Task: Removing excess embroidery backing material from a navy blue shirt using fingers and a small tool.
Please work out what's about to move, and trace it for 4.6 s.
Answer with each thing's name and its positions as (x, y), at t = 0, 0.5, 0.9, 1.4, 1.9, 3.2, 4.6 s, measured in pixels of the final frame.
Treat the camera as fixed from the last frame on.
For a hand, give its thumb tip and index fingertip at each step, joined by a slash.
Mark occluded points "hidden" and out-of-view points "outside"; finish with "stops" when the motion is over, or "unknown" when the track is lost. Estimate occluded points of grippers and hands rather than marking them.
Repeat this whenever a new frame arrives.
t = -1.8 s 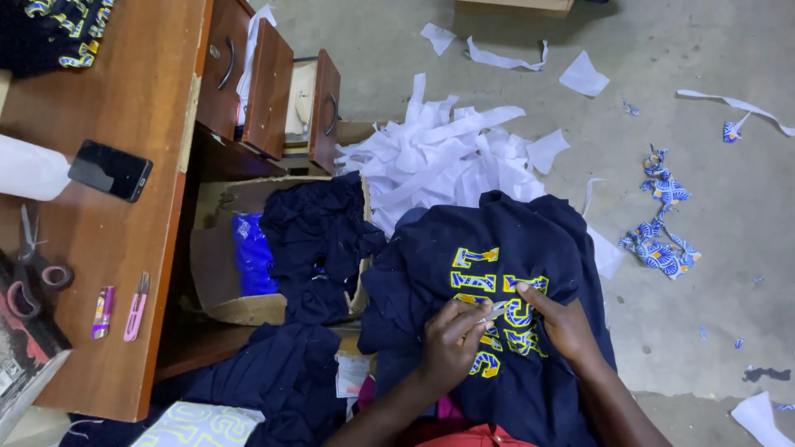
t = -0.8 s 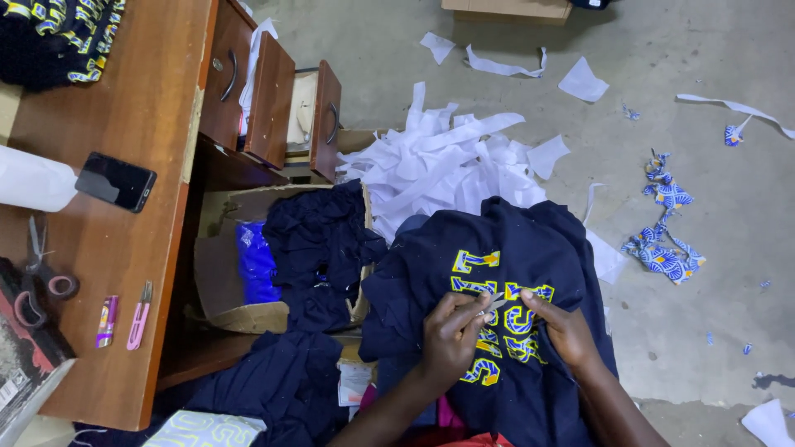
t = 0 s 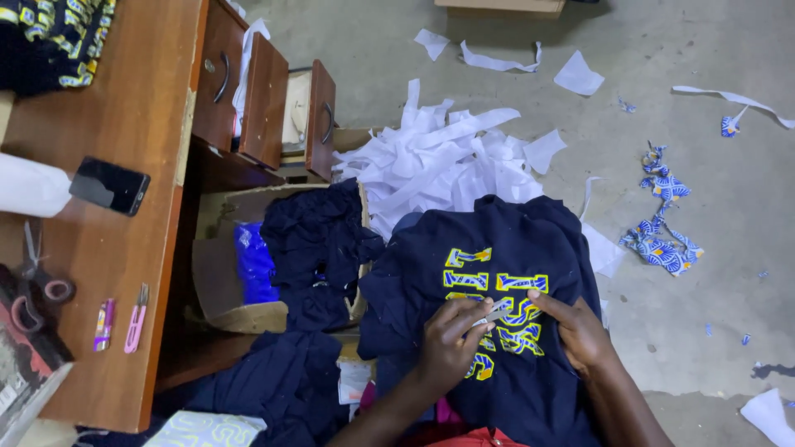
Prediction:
small metal thread snips: (494, 312) (470, 304) (483, 308) (500, 313) (504, 314) (503, 315) (498, 331)
left hand: (487, 325)/(491, 303) (477, 315)/(473, 289) (495, 401)/(525, 388) (500, 329)/(505, 292) (496, 327)/(507, 297) (493, 320)/(502, 306) (501, 342)/(505, 315)
right hand: (533, 295)/(516, 290) (535, 297)/(550, 325) (553, 296)/(535, 314) (540, 306)/(529, 302) (539, 307)/(525, 309) (534, 314)/(518, 318) (542, 310)/(531, 291)

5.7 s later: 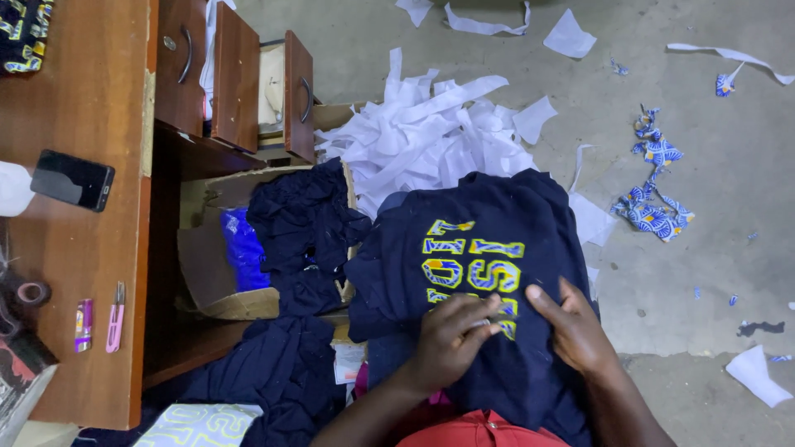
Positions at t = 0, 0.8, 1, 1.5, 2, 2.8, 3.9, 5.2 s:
small metal thread snips: (488, 322) (506, 329) (507, 329) (508, 331) (501, 328) (506, 321) (486, 319) (470, 306)
left hand: (495, 329)/(499, 299) (496, 336)/(505, 326) (495, 336)/(504, 320) (501, 337)/(508, 323) (492, 337)/(500, 313) (496, 331)/(505, 315) (486, 332)/(489, 311) (461, 319)/(466, 300)
right hand: (532, 291)/(515, 272) (526, 308)/(515, 298) (528, 308)/(517, 299) (536, 303)/(518, 301) (537, 302)/(521, 297) (532, 303)/(519, 304) (533, 309)/(529, 305) (547, 329)/(542, 320)

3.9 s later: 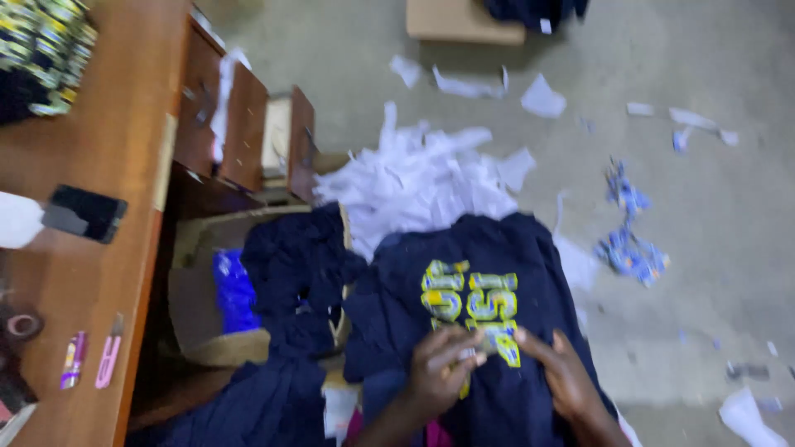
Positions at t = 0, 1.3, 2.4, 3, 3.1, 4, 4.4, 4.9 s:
small metal thread snips: (478, 348) (464, 334) (465, 333) (476, 342) (478, 343) (470, 341) (476, 346) (459, 339)
left hand: (479, 360)/(481, 339) (455, 347)/(460, 328) (459, 345)/(463, 327) (464, 350)/(469, 334) (466, 352)/(469, 334) (465, 358)/(466, 340) (474, 365)/(473, 339) (465, 358)/(462, 327)
right hand: (522, 338)/(518, 334) (537, 359)/(531, 350) (550, 348)/(523, 314) (550, 339)/(519, 321) (550, 336)/(516, 315) (537, 316)/(501, 319) (542, 315)/(508, 316) (544, 318)/(512, 316)

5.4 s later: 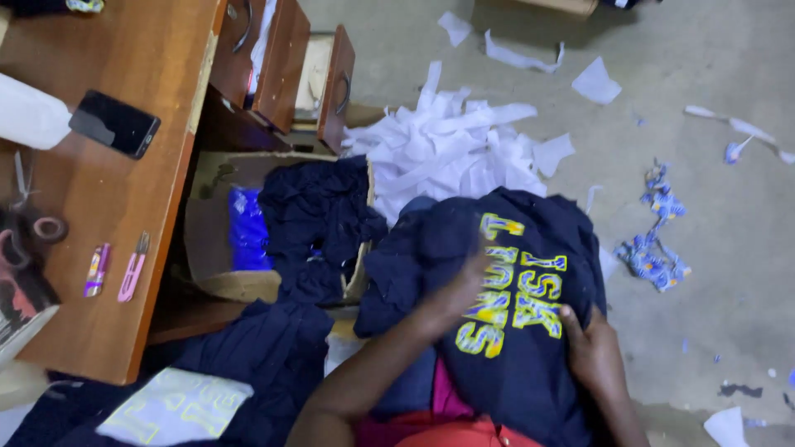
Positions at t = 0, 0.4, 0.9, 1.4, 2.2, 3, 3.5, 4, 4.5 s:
navy shirt with ISK LIONS lettering: (509, 296) (513, 290) (529, 286) (525, 283) (518, 279) (511, 359) (511, 359) hidden hidden
navy shirt with ISK LIONS lettering: (320, 226) (320, 226) (320, 226) (325, 220) (303, 215) (390, 298) (327, 379) (494, 353) (524, 319)
left hand: (480, 292)/(493, 284) (460, 304)/(476, 293) (356, 254)/(357, 251) (339, 241)/(331, 237) (292, 234)/(293, 229) (417, 307)/(397, 258) (182, 392)/(165, 369) (442, 205)/(460, 178) (520, 405)/(543, 408)
right hand: (566, 316)/(566, 313) (564, 314)/(572, 331) (627, 284)/(626, 277) unknown

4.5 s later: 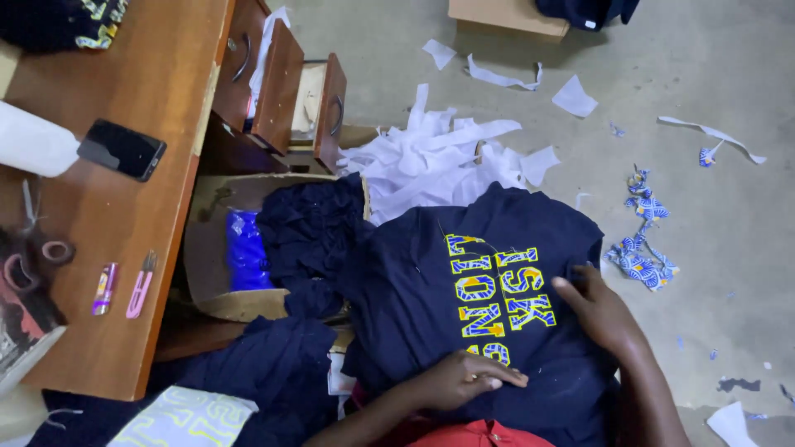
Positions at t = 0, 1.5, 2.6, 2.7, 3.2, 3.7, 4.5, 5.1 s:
small metal thread snips: hidden (473, 305) (490, 298) (491, 301) (488, 301) (484, 290) (499, 298) (504, 298)
left hand: (495, 378)/(518, 379) (473, 314)/(473, 295) (487, 304)/(490, 302) (488, 305)/(490, 302) (487, 306)/(489, 295) (481, 295)/(483, 285) (499, 306)/(499, 294) (498, 305)/(499, 294)
right hand: (566, 279)/(585, 270) (541, 310)/(524, 314) (542, 309)/(532, 302) (543, 310)/(533, 303) (543, 309)/(533, 302) (542, 316)/(532, 305) (535, 292)/(530, 277) (542, 294)/(539, 286)

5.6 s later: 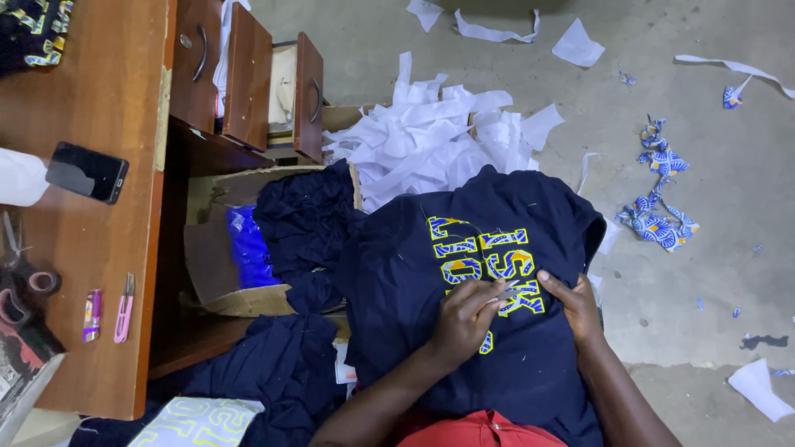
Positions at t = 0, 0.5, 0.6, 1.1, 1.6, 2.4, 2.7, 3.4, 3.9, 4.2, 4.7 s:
small metal thread snips: (507, 292) (514, 280) (515, 279) (510, 301) (509, 313) (476, 270) (481, 270) (480, 270) (462, 262) stops
left hand: (503, 299)/(505, 285) (507, 286)/(511, 280) (507, 286)/(512, 280) (506, 306)/(507, 299) (506, 316)/(510, 303) (475, 277)/(475, 268) (473, 279)/(478, 272) (472, 277)/(477, 270) (469, 267)/(464, 252) (474, 270)/(466, 254) (475, 272)/(464, 255)
right hand: (539, 276)/(538, 271) (537, 276)/(535, 272) (536, 274)/(534, 273) (539, 272)/(537, 281) (501, 268)/(498, 258) (521, 279)/(515, 261) (530, 273)/(524, 255) (529, 272)/(524, 253) (530, 280)/(521, 262) (534, 279)/(520, 264) (537, 284)/(526, 274)

